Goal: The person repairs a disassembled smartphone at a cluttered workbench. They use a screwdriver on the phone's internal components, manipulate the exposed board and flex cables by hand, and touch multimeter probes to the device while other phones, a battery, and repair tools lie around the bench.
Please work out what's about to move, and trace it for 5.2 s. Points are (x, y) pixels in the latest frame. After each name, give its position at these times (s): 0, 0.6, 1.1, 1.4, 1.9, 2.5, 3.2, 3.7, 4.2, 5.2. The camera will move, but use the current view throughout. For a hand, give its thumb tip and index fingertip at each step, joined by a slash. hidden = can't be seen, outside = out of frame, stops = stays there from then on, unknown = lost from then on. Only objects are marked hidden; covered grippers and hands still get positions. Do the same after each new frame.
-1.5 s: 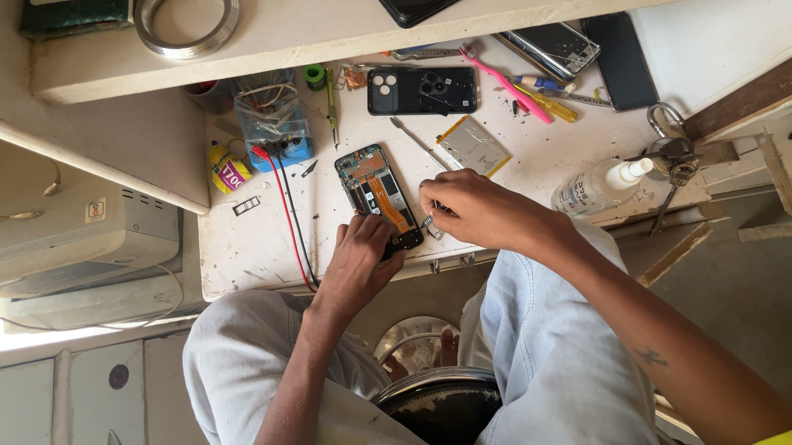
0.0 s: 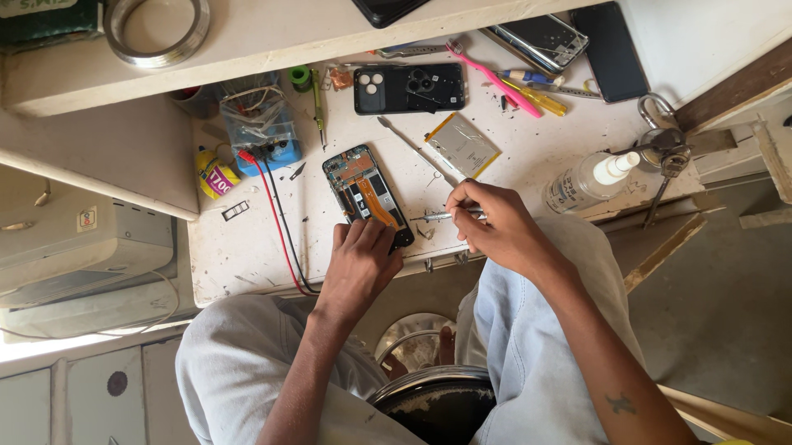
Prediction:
silver precision screwdriver: (450, 215) (455, 214) (455, 213) (456, 214) (455, 214) (450, 220) (447, 222) (445, 218) (441, 216) (432, 212)
left hand: (398, 254)/(391, 235) (399, 252)/(392, 229) (407, 257)/(397, 229) (408, 250)/(400, 230) (406, 250)/(401, 228) (406, 250)/(400, 227) (404, 251)/(400, 228) (398, 242)/(387, 211) (394, 235)/(394, 227) (389, 229)/(387, 221)
right hand: (451, 214)/(452, 215) (458, 215)/(456, 213) (456, 214)/(457, 213) (457, 216)/(457, 214) (457, 216)/(457, 213) (449, 222)/(449, 216) (447, 226)/(446, 220) (450, 227)/(445, 220) (446, 222)/(441, 221) (439, 218)/(434, 216)

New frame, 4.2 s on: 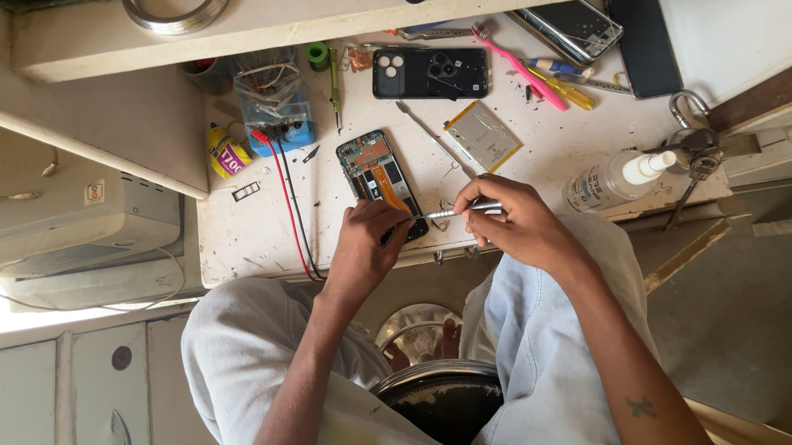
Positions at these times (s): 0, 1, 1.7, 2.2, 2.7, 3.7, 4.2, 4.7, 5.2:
silver precision screwdriver: (460, 210) (452, 206) (464, 199) (466, 198) (463, 203) (470, 182) (448, 180) (456, 184) (456, 184)
left hand: (409, 228)/(410, 219) (404, 221)/(403, 212) (392, 218)/(393, 204) (361, 206)/(360, 197) (386, 255)/(381, 231) (385, 235)/(364, 225) (358, 221)/(355, 215) (350, 214)/(348, 208) (348, 208)/(345, 210)
right hand: (465, 217)/(460, 215) (458, 212)/(452, 209) (466, 202)/(463, 202) (471, 203)/(466, 202) (464, 207)/(461, 207) (471, 185)/(475, 175) (443, 198)/(450, 188) (397, 212)/(395, 204) (440, 100)/(447, 96)

